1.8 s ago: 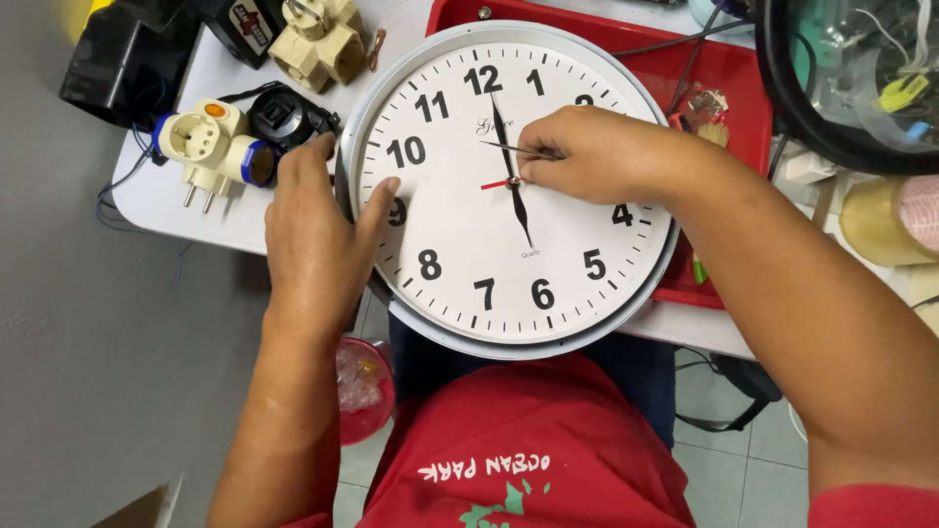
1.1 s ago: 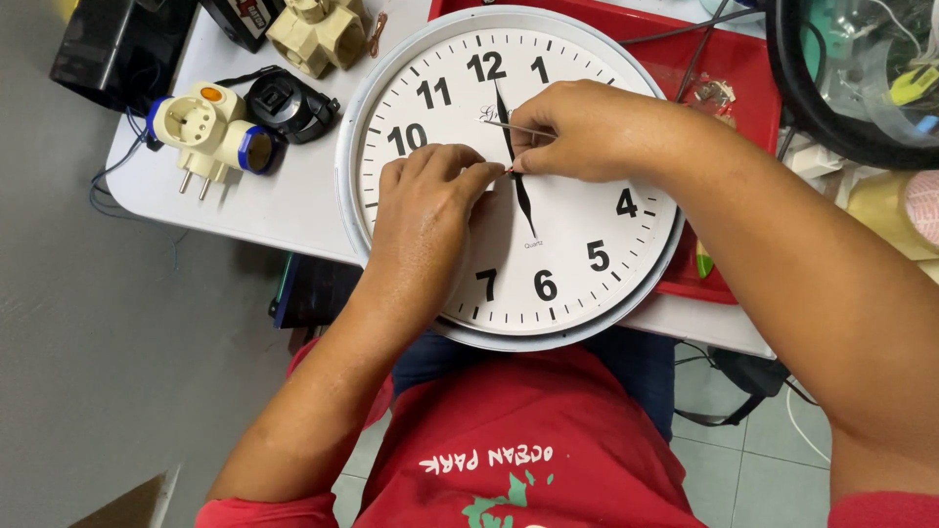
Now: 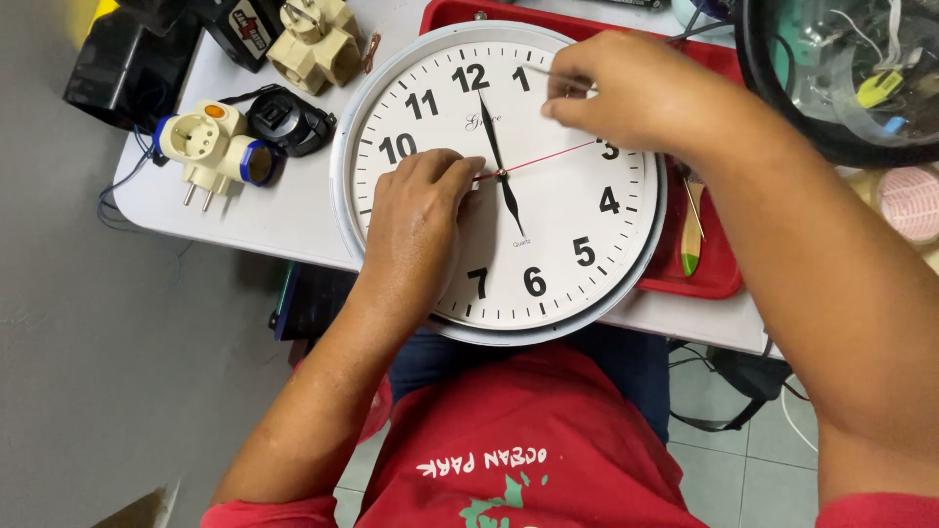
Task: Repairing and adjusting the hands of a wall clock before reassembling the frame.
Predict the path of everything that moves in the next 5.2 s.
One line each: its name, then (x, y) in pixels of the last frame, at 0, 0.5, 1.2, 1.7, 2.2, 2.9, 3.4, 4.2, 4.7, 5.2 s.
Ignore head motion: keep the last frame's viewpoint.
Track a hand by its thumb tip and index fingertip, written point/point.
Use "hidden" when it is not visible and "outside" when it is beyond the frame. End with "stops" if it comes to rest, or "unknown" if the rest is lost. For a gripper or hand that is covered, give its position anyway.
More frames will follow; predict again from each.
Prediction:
red second hand: (534, 160) (532, 160) (531, 163) (528, 165) (530, 167) (514, 199) (514, 198) (512, 203) (497, 204) (476, 191)
small screwdriver with red handle: (572, 82) (553, 209) (544, 214) (592, 169) (600, 175) (578, 269) (578, 268) (578, 269) (532, 279) (485, 250)
left hand: (465, 189)/(478, 163) (476, 200)/(498, 167) (477, 197)/(495, 167) (437, 184)/(436, 148) (389, 209)/(387, 171) (388, 216)/(386, 180) (391, 217)/(386, 184) (392, 220)/(388, 184) (391, 222)/(387, 186) (387, 222)/(381, 187)
right hand: (553, 109)/(561, 116) (567, 190)/(527, 160) (572, 190)/(517, 166) (609, 172)/(589, 166) (617, 179)/(582, 158) (587, 270)/(546, 255) (594, 269)/(558, 257) (585, 273)/(539, 255) (536, 283)/(497, 254) (499, 251)/(486, 230)

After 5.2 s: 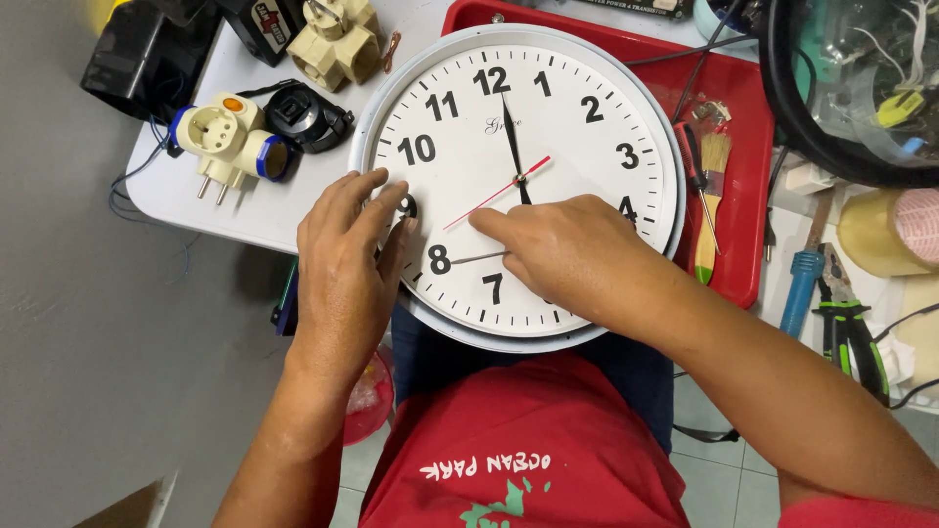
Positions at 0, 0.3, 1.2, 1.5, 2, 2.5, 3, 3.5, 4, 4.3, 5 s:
red second hand: (494, 195) (492, 187) (496, 165) (496, 165) (501, 158) (512, 153) stops
small screwdriver with red handle: (500, 254) (495, 229) (665, 165) (589, 213) (576, 229) (560, 242) (561, 243) (573, 237) (554, 229) (550, 228) (557, 249)
left hand: (406, 223)/(402, 188) (407, 224)/(401, 189) (431, 185)/(457, 167) (424, 197)/(437, 178) (413, 208)/(417, 184) (414, 208)/(416, 184) (413, 210)/(419, 190) (416, 208)/(422, 188) (465, 113)/(486, 91) (469, 111)/(492, 86) (495, 93)/(524, 87)
right hand: (514, 256)/(502, 234) (511, 229)/(487, 212) (659, 174)/(611, 132) (600, 216)/(563, 182) (591, 232)/(554, 195) (578, 242)/(546, 207) (574, 236)/(540, 207) (585, 229)/(551, 199) (548, 229)/(524, 180) (549, 227)/(523, 181) (565, 243)/(542, 203)

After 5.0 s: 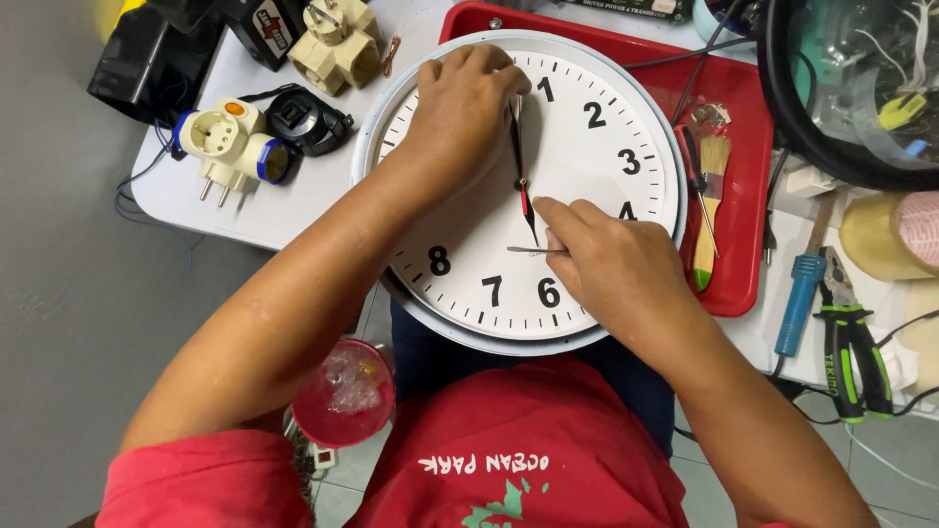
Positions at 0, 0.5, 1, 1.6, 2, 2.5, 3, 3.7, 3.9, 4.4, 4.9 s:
red second hand: (518, 154) (520, 153) (549, 176) (548, 183) (545, 197) (544, 198) (522, 215) (501, 203) (490, 181) (492, 177) (502, 159)
small screwdriver with red handle: (556, 251) (561, 257) (514, 248) (571, 327) (582, 329) (656, 261) (624, 264) (493, 286) (478, 238) (571, 217) (563, 244)
left hand: (496, 97)/(525, 90) (462, 120)/(486, 112) (421, 176)/(460, 147) (471, 189)/(479, 192) (466, 178)/(485, 167) (471, 175)/(483, 159) (472, 167)/(500, 154) (371, 194)/(414, 151) (341, 180)/(379, 129) (377, 194)/(408, 159) (407, 203)/(433, 181)
right hand: (564, 244)/(541, 205) (579, 252)/(544, 216) (529, 245)/(505, 202) (582, 324)/(562, 269) (589, 324)/(573, 274) (664, 261)/(647, 234) (633, 267)/(606, 228) (530, 275)/(500, 264) (524, 227)/(491, 221) (599, 218)/(568, 178) (590, 244)/(565, 215)

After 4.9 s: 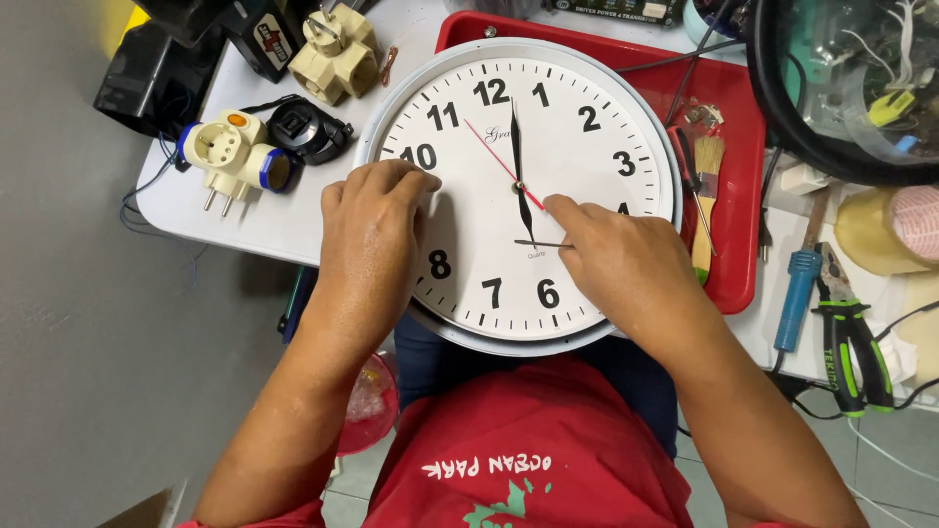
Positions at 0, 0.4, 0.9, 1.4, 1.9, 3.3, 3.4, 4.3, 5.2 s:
left hand: (409, 208)/(434, 186) (407, 207)/(435, 186) (411, 203)/(442, 188) (456, 124)/(473, 107) (462, 113)/(489, 98) (452, 146)/(495, 102) (473, 141)/(496, 113) (478, 161)/(500, 135) (470, 173)/(496, 149)
right hand: (591, 244)/(565, 216) (591, 249)/(557, 219) (587, 249)/(553, 218) (563, 235)/(523, 182) (562, 232)/(523, 184) (560, 233)/(523, 184) (558, 234)/(523, 185) (562, 235)/(521, 183) (575, 235)/(547, 198)

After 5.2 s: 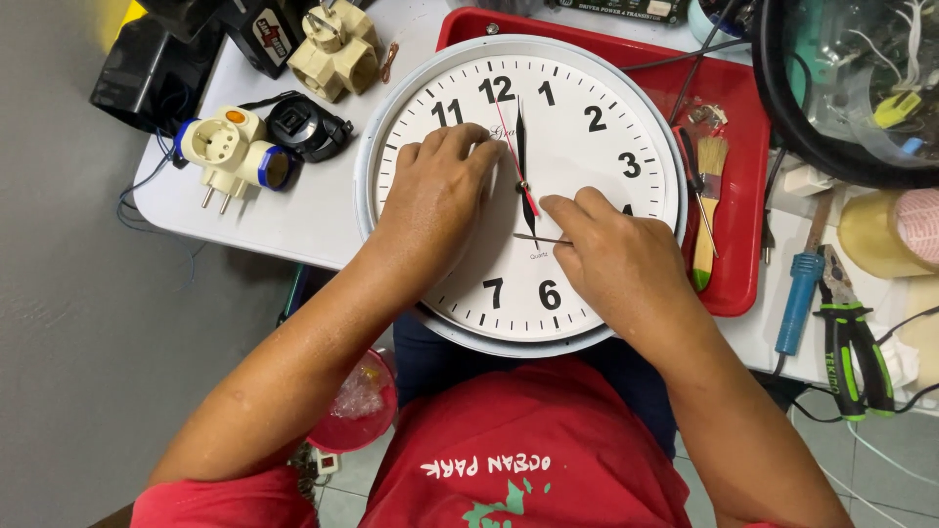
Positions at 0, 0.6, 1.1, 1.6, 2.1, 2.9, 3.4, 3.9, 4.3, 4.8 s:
red second hand: (514, 158) (514, 157) (515, 156) (516, 158) (525, 162) (558, 172) (555, 179) stops
small screwdriver with red handle: (563, 242) (555, 243) (561, 244) (568, 249) (578, 250) (747, 178) (628, 224) (566, 231) stops
left hand: (473, 173)/(499, 149) (481, 178)/(508, 147) (474, 174)/(499, 135) (476, 164)/(501, 146) (490, 171)/(518, 149) (494, 191)/(542, 165) (480, 188)/(509, 161) (471, 224)/(498, 180) stops
right hand: (578, 236)/(550, 199) (565, 238)/(530, 190) (575, 236)/(543, 193) (578, 240)/(556, 217) (587, 240)/(567, 218) (749, 179)/(732, 126) (631, 214)/(607, 171) (582, 221)/(548, 175) (580, 222)/(549, 177) (588, 227)/(551, 174)

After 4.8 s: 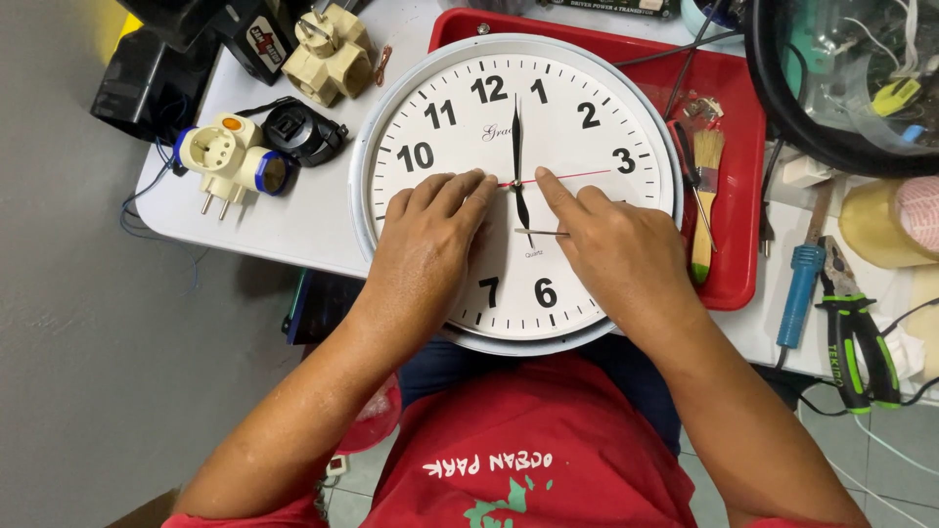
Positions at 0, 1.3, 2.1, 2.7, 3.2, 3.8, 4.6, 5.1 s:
red second hand: (549, 179) (533, 212) (505, 213) (481, 161) (493, 163) (509, 156) (522, 157) (525, 156)
small screwdriver with red handle: (563, 233) (589, 271) (528, 292) (510, 223) (584, 187) (561, 248) (552, 255) (553, 255)
left hand: (472, 220)/(493, 177) (405, 229)/(404, 183) (406, 236)/(404, 189) (398, 239)/(394, 189) (412, 233)/(413, 191) (426, 240)/(425, 201) stops
right hand: (583, 224)/(544, 172) (597, 269)/(568, 251) (534, 293)/(505, 268) (543, 219)/(513, 194) (602, 190)/(566, 163) (576, 249)/(546, 228) (567, 251)/(529, 222) (564, 250)/(527, 221)

